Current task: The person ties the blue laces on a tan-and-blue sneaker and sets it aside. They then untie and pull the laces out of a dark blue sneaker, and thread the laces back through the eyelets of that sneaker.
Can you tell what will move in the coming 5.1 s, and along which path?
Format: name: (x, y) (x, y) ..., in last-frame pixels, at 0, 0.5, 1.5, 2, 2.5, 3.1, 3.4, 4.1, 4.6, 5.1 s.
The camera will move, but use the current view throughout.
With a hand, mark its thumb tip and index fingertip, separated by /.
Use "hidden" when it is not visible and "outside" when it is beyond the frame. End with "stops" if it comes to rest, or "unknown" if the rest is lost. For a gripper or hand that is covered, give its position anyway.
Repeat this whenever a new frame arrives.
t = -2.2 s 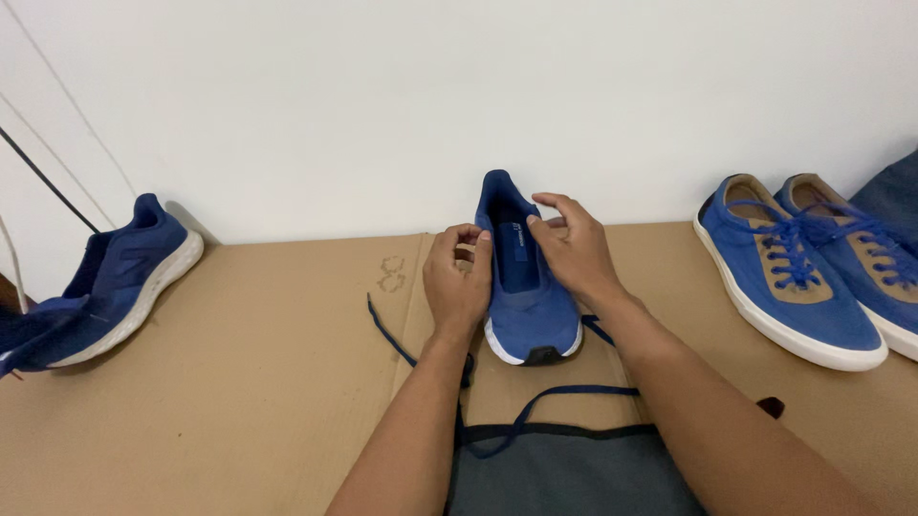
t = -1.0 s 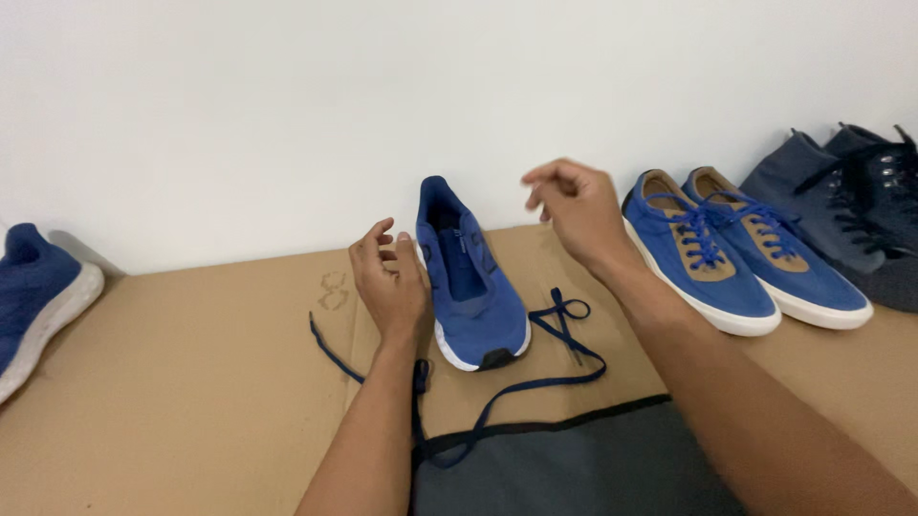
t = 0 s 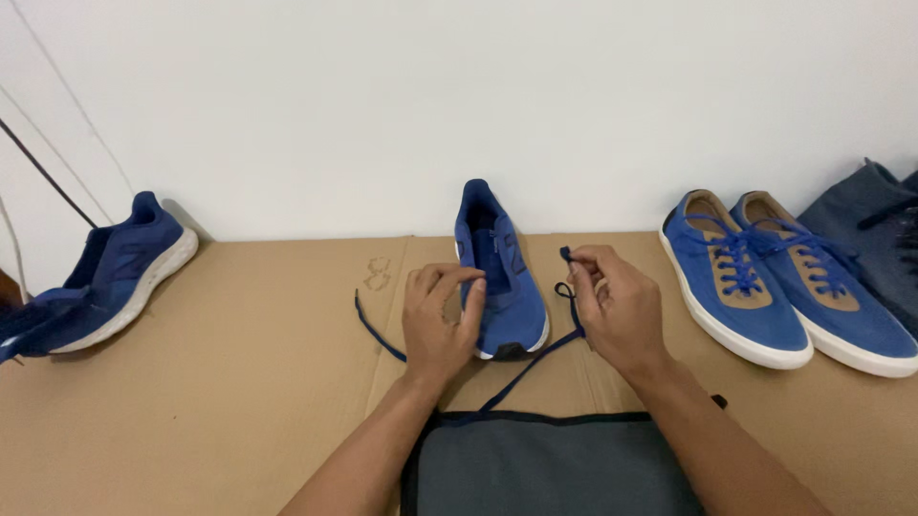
blue running shoe with black toe tip: (499, 275) (499, 275) (499, 275) (499, 275) (504, 283) (498, 287) (473, 295) stops
dark blue shoelace: (512, 383) (503, 375) (469, 430) (541, 371) (562, 354) (594, 351) (565, 362) (591, 314) (600, 324) (565, 322)
left hand: (480, 286)/(478, 277) (517, 297)/(512, 274) (479, 302)/(481, 296) (491, 299)/(497, 285) (542, 375)/(537, 326) (500, 348)/(493, 314) (524, 331)/(520, 306) (398, 268)/(413, 282) (466, 279)/(475, 300) (489, 304)/(494, 303)
right hand: (572, 270)/(574, 260) (553, 289)/(553, 279) (529, 331)/(539, 285) (574, 287)/(570, 276) (569, 287)/(567, 277) (641, 260)/(638, 258) (546, 310)/(543, 299) (629, 259)/(631, 251) (504, 321)/(490, 273) (533, 287)/(534, 279)

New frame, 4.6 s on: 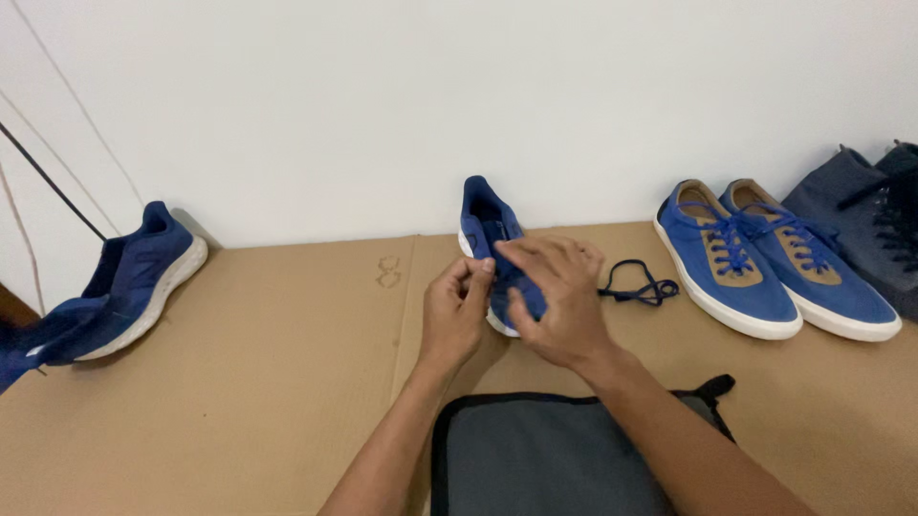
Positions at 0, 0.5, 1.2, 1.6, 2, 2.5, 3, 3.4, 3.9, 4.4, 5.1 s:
dark blue shoelace: (620, 287) (587, 285) (521, 256) (557, 282) (518, 266) (499, 255) (497, 251) (484, 246) (528, 271) (520, 279) (520, 276)
left hand: (481, 263)/(490, 282) (504, 286)/(508, 285) (383, 254)/(393, 266) (490, 282)/(469, 245) (483, 270)/(479, 264) (425, 257)/(425, 248) (408, 253)/(408, 246) (378, 252)/(379, 249) (524, 290)/(520, 257) (507, 282)/(504, 273) (509, 282)/(504, 273)
right hand: (520, 300)/(506, 253) (546, 266)/(547, 258) (559, 260)/(564, 258) (534, 280)/(537, 271) (545, 274)/(543, 264) (563, 264)/(564, 259) (570, 263)/(570, 256) (574, 253)/(586, 253) (534, 278)/(538, 267) (528, 284)/(536, 274) (532, 281)/(530, 271)

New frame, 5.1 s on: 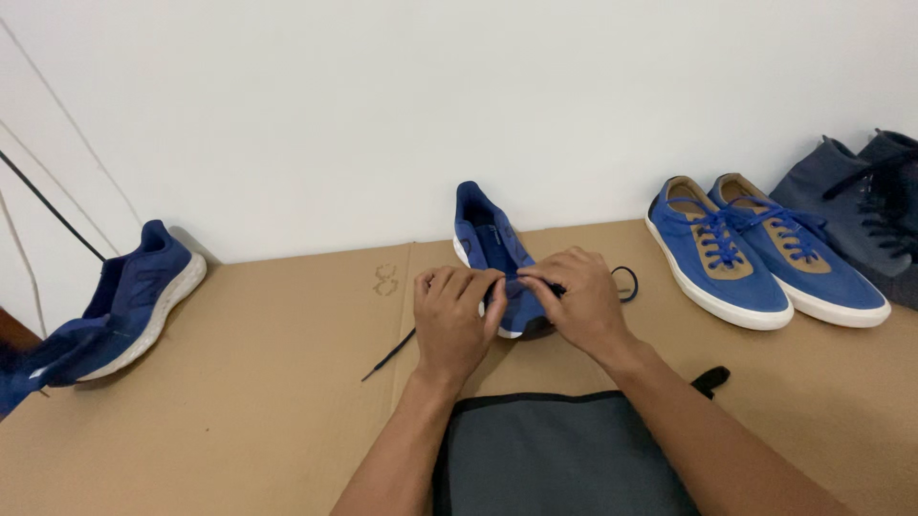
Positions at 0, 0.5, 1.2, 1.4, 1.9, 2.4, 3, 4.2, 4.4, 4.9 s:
dark blue shoelace: (512, 278) (520, 261) (512, 274) (502, 278) (501, 255) (479, 279) (511, 262) (510, 266) (492, 261) (509, 283)
left hand: (502, 284)/(496, 276) (480, 277)/(474, 271) (505, 284)/(504, 270) (489, 278)/(487, 270) (462, 270)/(459, 265) (481, 281)/(479, 274) (474, 272)/(470, 264) (479, 273)/(475, 265) (457, 265)/(453, 260) (515, 290)/(499, 259)
right hand: (524, 282)/(522, 273) (566, 258)/(571, 252) (516, 279)/(518, 270) (513, 282)/(519, 273) (587, 247)/(593, 238) (552, 275)/(546, 224) (557, 264)/(560, 260) (550, 272)/(546, 267) (566, 259)/(567, 257) (522, 279)/(522, 269)

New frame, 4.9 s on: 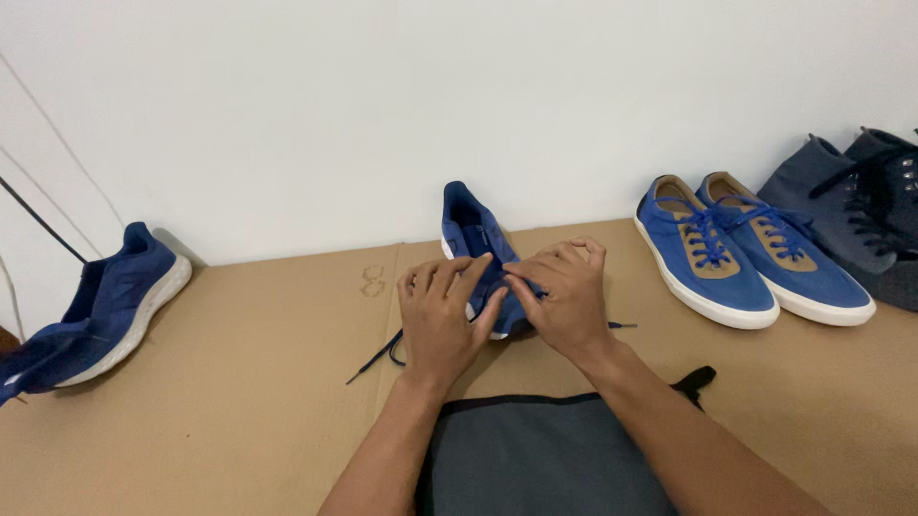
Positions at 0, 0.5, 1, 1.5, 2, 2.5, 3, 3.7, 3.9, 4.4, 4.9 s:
dark blue shoelace: (495, 284) (493, 264) (499, 273) (479, 315) (463, 303) (491, 327) (488, 328) (455, 314) (450, 313) (437, 310) (472, 296)
left hand: (500, 291)/(484, 260) (466, 272)/(461, 260) (489, 294)/(474, 252) (476, 280)/(471, 270) (456, 277)/(452, 271) (489, 290)/(483, 278) (488, 290)/(484, 281) (442, 268)/(437, 266) (436, 267)/(430, 265) (413, 263)/(407, 260) (474, 290)/(471, 283)
right hand: (508, 280)/(508, 270) (536, 266)/(541, 262) (523, 272)/(528, 264) (497, 290)/(503, 279) (541, 263)/(541, 256) (502, 296)/(491, 270) (526, 276)/(533, 274) (582, 246)/(589, 239) (594, 243)/(603, 241) (616, 240)/(623, 242) (662, 235)/(665, 236)

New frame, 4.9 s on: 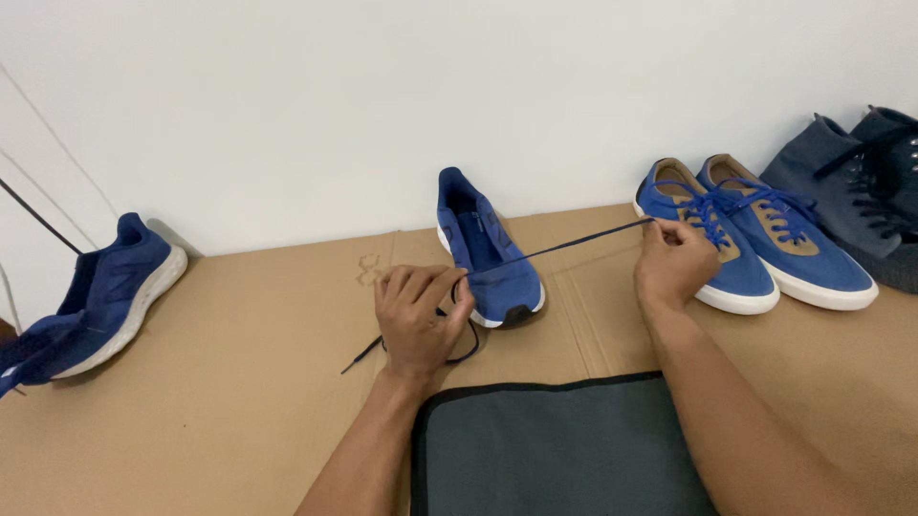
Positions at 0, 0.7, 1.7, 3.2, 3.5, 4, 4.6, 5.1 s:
dark blue shoelace: (462, 287) (485, 325) (475, 353) (479, 354) (480, 355) (481, 352) (485, 331) (479, 329)
left hand: (462, 281)/(459, 274) (484, 262)/(480, 257) (499, 265)/(495, 257) (502, 264)/(497, 258) (497, 270)/(495, 263) (492, 258)/(489, 263) (480, 250)/(478, 253) (481, 252)/(479, 255)
right hand: (653, 222)/(656, 223) (594, 222)/(594, 225) (520, 247)/(518, 257) (518, 255)/(512, 264) (518, 257)/(514, 267) (518, 245)/(517, 250) (574, 210)/(569, 218) (568, 226)/(570, 206)

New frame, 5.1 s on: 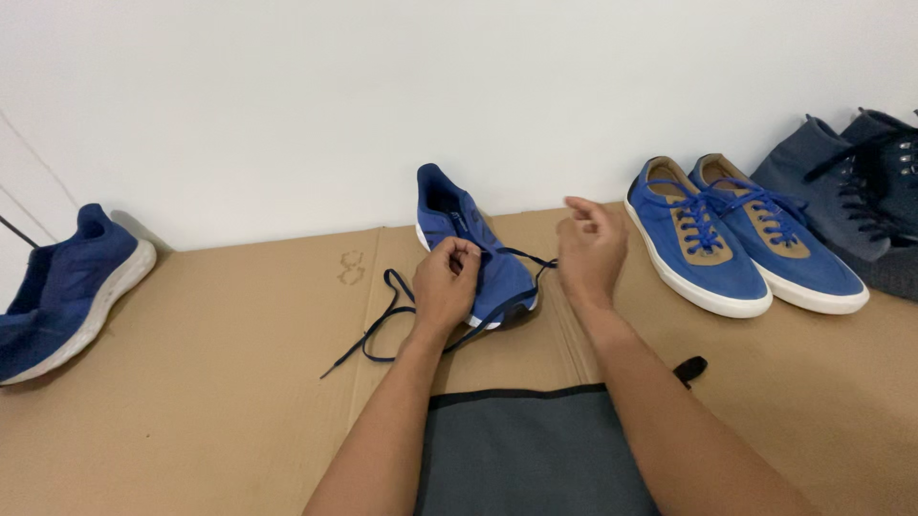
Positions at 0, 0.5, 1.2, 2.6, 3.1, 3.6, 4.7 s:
dark blue shoelace: (472, 331) (463, 340) (440, 331) (451, 321) (516, 281) (532, 291) (533, 280)
left hand: (475, 251)/(473, 254) (440, 245)/(435, 246) (390, 247)/(386, 253) (399, 264)/(392, 258) (499, 278)/(486, 279) (507, 262)/(508, 246) (462, 235)/(460, 238)
right hand: (566, 226)/(568, 205) (496, 281)/(511, 239) (514, 267)/(525, 271) (509, 256)/(509, 241) (546, 241)/(548, 245) (517, 243)/(524, 262) (553, 222)/(550, 234)

